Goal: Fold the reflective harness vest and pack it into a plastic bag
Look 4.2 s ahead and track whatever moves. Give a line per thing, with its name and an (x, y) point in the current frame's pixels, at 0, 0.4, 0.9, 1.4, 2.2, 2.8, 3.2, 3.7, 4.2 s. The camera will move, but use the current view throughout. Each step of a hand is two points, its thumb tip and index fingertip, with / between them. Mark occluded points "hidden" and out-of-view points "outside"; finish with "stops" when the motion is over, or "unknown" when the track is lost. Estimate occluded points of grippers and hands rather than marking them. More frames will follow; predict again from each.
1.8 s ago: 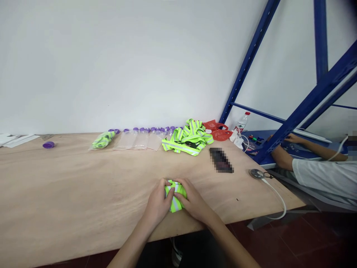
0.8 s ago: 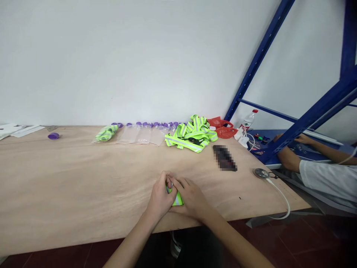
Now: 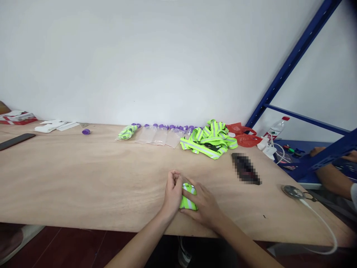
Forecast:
folded neon reflective vest: (189, 197) (186, 197) (182, 196) (182, 195) (182, 193) (183, 193) (183, 193) (184, 191) (192, 188)
clear plastic zip bag: (146, 136) (146, 136) (146, 136) (146, 136) (146, 136) (146, 136) (141, 128) (170, 151) (179, 166)
left hand: (181, 175)/(180, 175) (180, 175)/(178, 174) (173, 169)/(176, 172) (170, 169)/(173, 171) (150, 150)/(148, 146) (140, 141)/(141, 139) (136, 127)/(134, 125) (163, 155)/(173, 150) (179, 182)/(192, 174)
right hand: (182, 208)/(178, 188) (183, 207)/(178, 195) (182, 206)/(172, 197) (182, 204)/(172, 198) (182, 203)/(174, 196) (181, 204)/(175, 196) (182, 204)/(175, 195) (185, 200)/(176, 193) (192, 195)/(184, 184)

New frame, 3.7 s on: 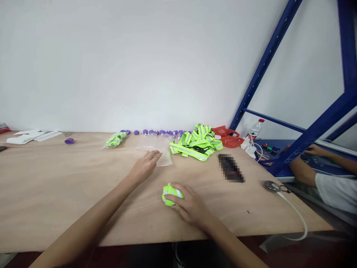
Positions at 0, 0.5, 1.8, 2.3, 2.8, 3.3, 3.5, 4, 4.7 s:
folded neon reflective vest: (173, 195) (181, 191) (188, 183) (187, 189) (189, 191) (182, 177) (178, 173) (162, 166) (158, 160)
clear plastic zip bag: (159, 156) (168, 170) (179, 173) (172, 170) (181, 171) (168, 169) (164, 165) (151, 160) (153, 155)
left hand: (152, 160)/(162, 154) (168, 187)/(180, 177) (178, 192)/(178, 181) (191, 181)/(188, 178) (201, 201)/(199, 185) (185, 173)/(185, 170) (180, 169)/(181, 167) (167, 161)/(166, 156) (159, 156)/(160, 154)
right hand: (174, 204)/(165, 197) (181, 198)/(172, 188) (188, 186)/(189, 176) (186, 194)/(187, 181) (187, 199)/(193, 178) (185, 191)/(197, 172) (187, 187)/(188, 171) (171, 177)/(172, 166) (165, 172)/(170, 158)

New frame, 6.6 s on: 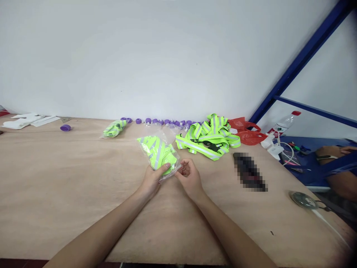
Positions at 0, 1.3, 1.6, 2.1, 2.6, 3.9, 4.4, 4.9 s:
folded neon reflective vest: (160, 153) (164, 154) (165, 155) (166, 157) (168, 158) (183, 180) (181, 213) (177, 179)
clear plastic zip bag: (159, 152) (163, 155) (164, 156) (166, 160) (168, 160) (186, 180) (182, 210) (177, 179)
left hand: (171, 163)/(169, 159) (174, 168)/(173, 163) (175, 168)/(174, 165) (176, 170)/(176, 166) (177, 172)/(178, 169) (169, 162)/(180, 168) (173, 199)/(186, 194) (171, 176)/(177, 172)
right hand: (174, 171)/(180, 165) (174, 176)/(179, 172) (173, 174)/(180, 172) (172, 175)/(180, 164) (173, 175)/(177, 153) (190, 160)/(189, 156) unknown

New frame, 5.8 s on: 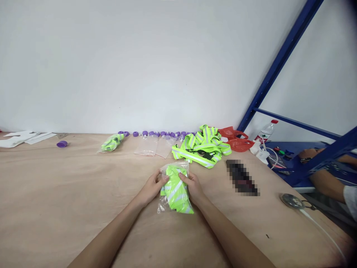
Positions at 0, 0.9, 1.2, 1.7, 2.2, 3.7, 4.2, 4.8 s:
folded neon reflective vest: (177, 190) (176, 197) (177, 202) (176, 204) (177, 204) (177, 202) (178, 204) (179, 207)
clear plastic zip bag: (176, 190) (176, 197) (177, 200) (175, 202) (176, 202) (177, 201) (177, 202) (179, 206)
left hand: (170, 175)/(171, 172) (168, 171)/(172, 177) (170, 175)/(170, 184) (169, 175)/(169, 181) (169, 175)/(171, 179) (166, 172)/(172, 175) (166, 173)/(168, 182) (168, 175)/(167, 187)

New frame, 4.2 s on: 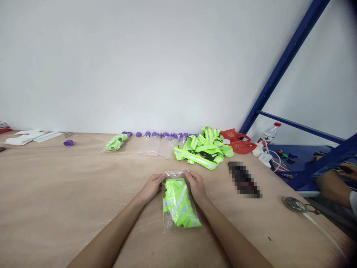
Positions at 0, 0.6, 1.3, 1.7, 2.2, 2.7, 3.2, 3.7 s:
folded neon reflective vest: (180, 203) (181, 206) (182, 207) (179, 211) (152, 217) (129, 177) (131, 171) (130, 143)
clear plastic zip bag: (180, 202) (181, 205) (181, 206) (178, 209) (152, 215) (129, 180) (131, 172) (130, 144)
left hand: (168, 173)/(170, 182) (171, 175)/(170, 186) (172, 176)/(173, 186) (173, 179)/(176, 184) (155, 179)/(150, 191) (116, 197)/(125, 192) (127, 182)/(133, 171) (129, 153)/(135, 146)

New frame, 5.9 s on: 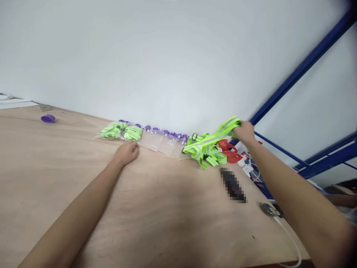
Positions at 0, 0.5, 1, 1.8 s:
loose neon reflective harness vest: (213, 139) (300, 95) (198, 155) (172, 187)
left hand: (137, 148)/(139, 149) (142, 147)/(143, 148) (182, 167)/(182, 169) (160, 163)/(160, 155)
right hand: (234, 126)/(232, 127) outside/(328, 34) (228, 116)/(226, 113) (205, 192)/(198, 177)

